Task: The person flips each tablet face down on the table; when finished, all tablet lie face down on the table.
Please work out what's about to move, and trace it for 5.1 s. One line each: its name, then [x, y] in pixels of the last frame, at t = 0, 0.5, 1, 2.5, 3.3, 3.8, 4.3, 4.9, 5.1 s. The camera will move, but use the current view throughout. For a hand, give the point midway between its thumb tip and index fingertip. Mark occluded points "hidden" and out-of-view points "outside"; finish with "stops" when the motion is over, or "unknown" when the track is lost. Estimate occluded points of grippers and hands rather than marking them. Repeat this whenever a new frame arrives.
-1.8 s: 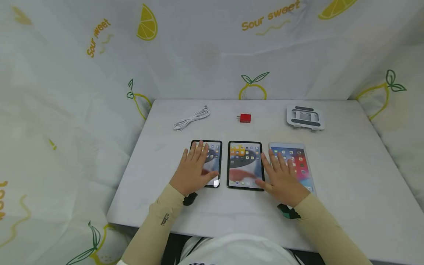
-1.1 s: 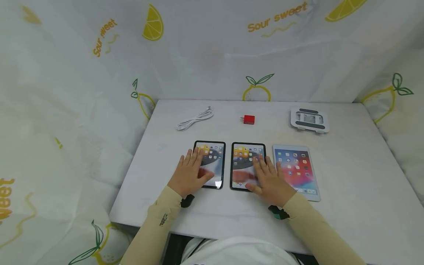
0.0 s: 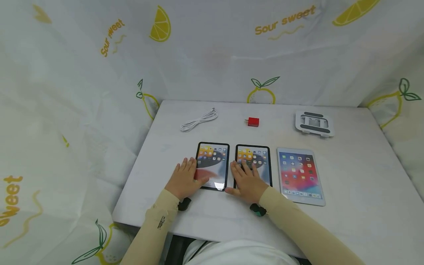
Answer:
gray tablet with black bezel: [212, 166] [212, 166] [210, 163] [198, 168] [203, 173] stops
left hand: [206, 169] [207, 173] [210, 178] [196, 178] [200, 182] [220, 173] [237, 174] [243, 178] [244, 180]
right hand: [233, 177] [227, 178] [223, 175] [213, 200] [221, 195] [250, 181] [267, 178] [269, 182] [268, 182]

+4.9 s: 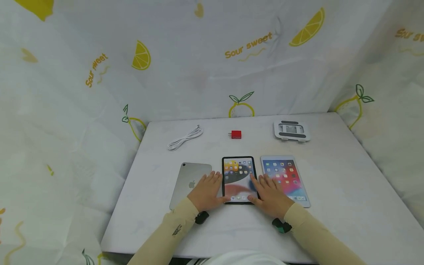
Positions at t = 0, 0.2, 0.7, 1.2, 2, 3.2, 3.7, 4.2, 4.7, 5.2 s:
gray tablet with black bezel: [240, 180] [240, 180] [240, 180] [240, 179] [241, 175] [222, 174] [220, 178] [231, 180] stops
left hand: [230, 187] [232, 189] [233, 191] [232, 193] [236, 193] [222, 185] [215, 191] [225, 193] [228, 194] [228, 196]
right hand: [255, 188] [254, 189] [252, 188] [250, 185] [250, 179] [229, 194] [232, 197] [243, 198] [245, 201] unknown

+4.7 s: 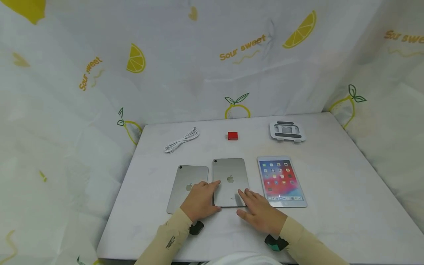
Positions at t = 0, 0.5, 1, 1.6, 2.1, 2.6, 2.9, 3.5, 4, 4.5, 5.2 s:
white-bezel tablet: [281, 180] [281, 180] [281, 180] [281, 180] [281, 180] [281, 180] [281, 180] [281, 180] [280, 181] [279, 176] [265, 172]
left hand: [225, 196] [225, 198] [225, 195] [232, 184] [245, 183] [258, 191] [264, 196] [270, 199] [272, 201] [273, 203] [275, 187]

